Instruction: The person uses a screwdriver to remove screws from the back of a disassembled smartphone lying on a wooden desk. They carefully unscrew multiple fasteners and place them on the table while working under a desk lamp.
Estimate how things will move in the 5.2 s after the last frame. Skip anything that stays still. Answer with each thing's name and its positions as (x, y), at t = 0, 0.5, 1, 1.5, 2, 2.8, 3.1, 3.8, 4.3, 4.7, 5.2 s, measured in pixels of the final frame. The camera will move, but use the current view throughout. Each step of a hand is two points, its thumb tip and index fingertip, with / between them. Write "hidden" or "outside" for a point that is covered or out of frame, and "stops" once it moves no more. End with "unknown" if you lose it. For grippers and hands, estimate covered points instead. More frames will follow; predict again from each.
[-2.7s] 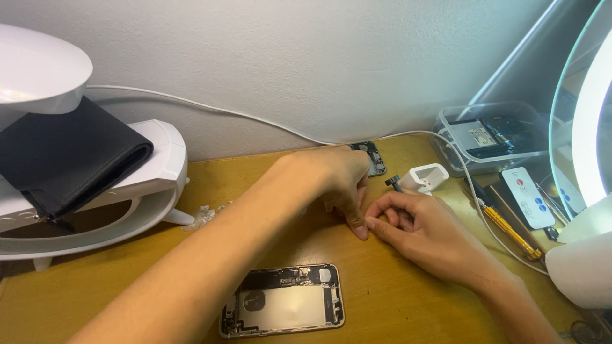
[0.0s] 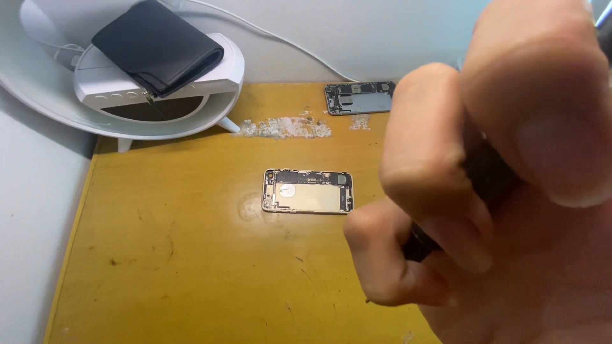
gold opened phone housing: (307, 191) (307, 191) (307, 191) (307, 191) (317, 176) (317, 167) (313, 175) (315, 172) (326, 166) stops
black precision screwdriver: hidden hidden (434, 159) (401, 116) (389, 119) (379, 135) (371, 139) (378, 143) (411, 134) (404, 122) (461, 119)
small black rectangular phone part: (342, 199) (342, 199) (342, 199) (342, 199) (342, 199) (342, 199) (337, 162) (341, 171) (369, 141) (376, 143) (376, 143)

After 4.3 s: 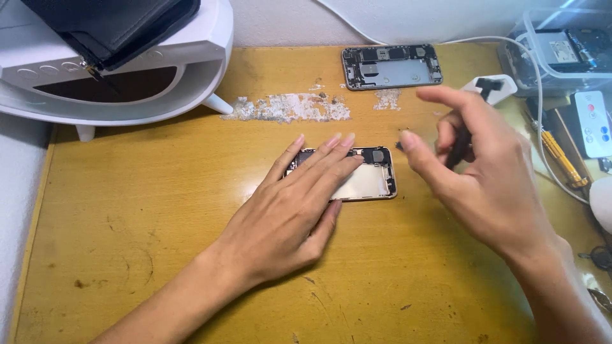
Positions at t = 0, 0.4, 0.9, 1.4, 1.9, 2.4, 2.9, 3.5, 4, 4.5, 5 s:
gold opened phone housing: (341, 175) (341, 177) (338, 178) (335, 165) (332, 185) (326, 183) (323, 179) (328, 177) (326, 179) (331, 179) (337, 184)
black precision screwdriver: (464, 139) (460, 125) (524, 112) (459, 138) (405, 169) (398, 183) (399, 177) (406, 182) (408, 172) (465, 153) (407, 171)
white plastic phone stand: (492, 88) (492, 88) (483, 94) (418, 122) (367, 150) (352, 214) (338, 210) (338, 182) (339, 151) stops
left hand: (338, 205)/(360, 159) (349, 206)/(339, 146) (341, 207)/(342, 150) (341, 190)/(317, 125) (333, 175)/(311, 142) (328, 170)/(313, 142) (325, 167)/(312, 140) (328, 176)/(320, 145) (326, 174)/(330, 145) (328, 175)/(338, 153) (335, 177)/(351, 160)
right hand: (406, 140)/(418, 97) (435, 117)/(450, 72) (465, 109)/(519, 84) (400, 143)/(431, 119) (386, 195)/(382, 160) (375, 196)/(368, 178) (362, 194)/(353, 175) (357, 208)/(345, 160) (366, 191)/(360, 140) (478, 118)/(450, 124) (416, 153)/(418, 154)

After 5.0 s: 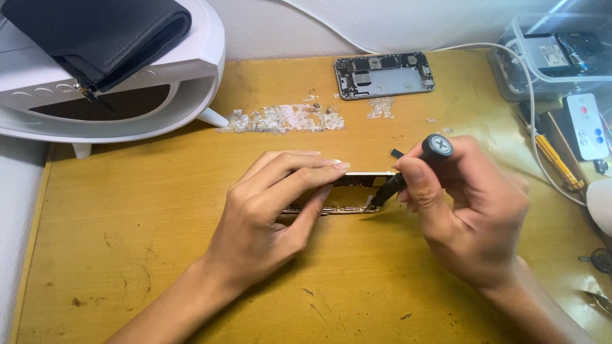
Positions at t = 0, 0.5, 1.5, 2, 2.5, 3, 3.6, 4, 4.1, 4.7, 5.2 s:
black precision screwdriver: (400, 180) (392, 180) (382, 171) (386, 183) (384, 183) (386, 176) (387, 178) (402, 167) (406, 164) (395, 166) (384, 175)
left hand: (329, 188)/(343, 171) (328, 187)/(342, 171) (328, 188)/(339, 174) (329, 190)/(340, 172) (328, 190)/(342, 172) (326, 189)/(339, 171) (326, 189)/(338, 171) (337, 199)/(344, 168) (343, 206)/(350, 168) (345, 199)/(331, 206) (345, 195)/(331, 201)
right hand: (408, 162)/(410, 163) (398, 166)/(402, 165) (380, 165)/(371, 149) (386, 167)/(412, 137) (393, 172)/(395, 139) (400, 164)/(404, 132) (391, 169)/(409, 132) (418, 142)/(443, 108) (426, 131)/(454, 99) (418, 133)/(441, 108) (395, 155)/(419, 126)

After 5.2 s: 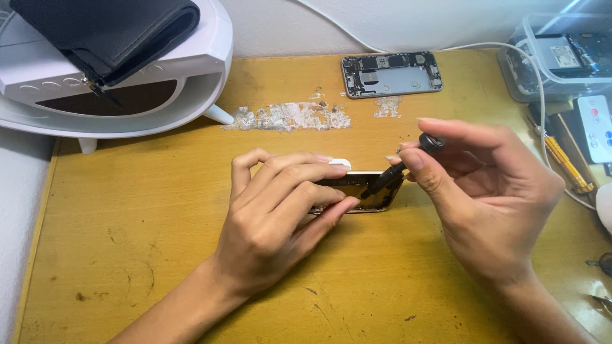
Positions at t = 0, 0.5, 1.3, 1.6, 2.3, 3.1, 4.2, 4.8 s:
black precision screwdriver: (390, 175) (392, 175) (361, 186) (358, 181) (368, 178) (370, 180) (398, 171) (398, 170)
left hand: (351, 195)/(337, 201) (349, 194)/(335, 200) (345, 193)/(331, 202) (346, 192)/(330, 200) (349, 196)/(330, 207) (356, 207)/(336, 213) (362, 216)/(318, 214) (360, 211)/(329, 209)
right hand: (402, 155)/(427, 126) (403, 154)/(430, 126) (363, 171)/(373, 141) (349, 153)/(372, 121) (362, 166)/(390, 129) (373, 168)/(390, 135) (405, 146)/(447, 111) (411, 139)/(453, 109)

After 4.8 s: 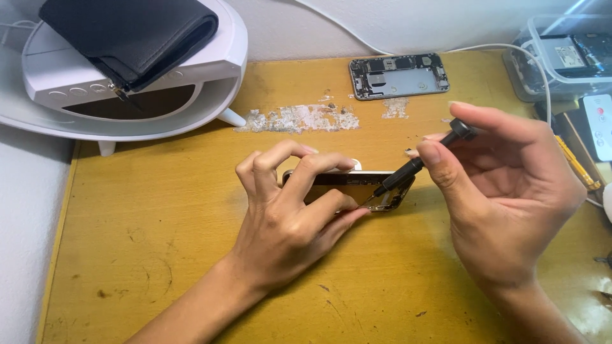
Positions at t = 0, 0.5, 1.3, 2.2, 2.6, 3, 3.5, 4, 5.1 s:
black precision screwdriver: (409, 169) (405, 167) (391, 173) (365, 177) (366, 178) (371, 178) (370, 178) (393, 166) (412, 165)
left hand: (372, 210)/(342, 208) (347, 181)/(356, 177) (360, 188)/(345, 195) (349, 183)/(340, 186) (350, 180)/(335, 190) (351, 181)/(341, 188) (349, 182)/(339, 185) (362, 191)/(345, 200) (363, 203)/(346, 205)
right hand: (421, 139)/(462, 110) (415, 142)/(455, 111) (395, 158)/(429, 122) (360, 151)/(380, 120) (368, 158)/(386, 124) (380, 156)/(395, 125) (382, 161)/(387, 131) (405, 141)/(434, 104) (438, 127)/(474, 103)

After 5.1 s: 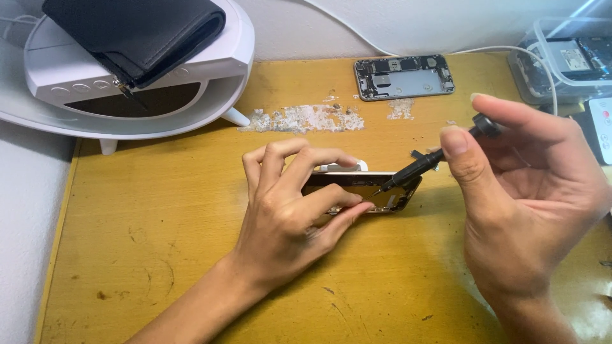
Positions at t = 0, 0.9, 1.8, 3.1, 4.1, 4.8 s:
black precision screwdriver: (421, 166) (400, 174) (422, 170) (386, 178) (364, 184) (360, 183)
left hand: (371, 204)/(353, 206) (369, 196)/(353, 200) (376, 215)/(349, 207) (351, 173)/(342, 170) (348, 169)/(338, 171) (348, 169)/(338, 172)
right hand: (448, 128)/(485, 103) (411, 148)/(438, 119) (451, 127)/(487, 107) (400, 154)/(429, 126) (356, 165)/(388, 141) (355, 171)/(379, 136)

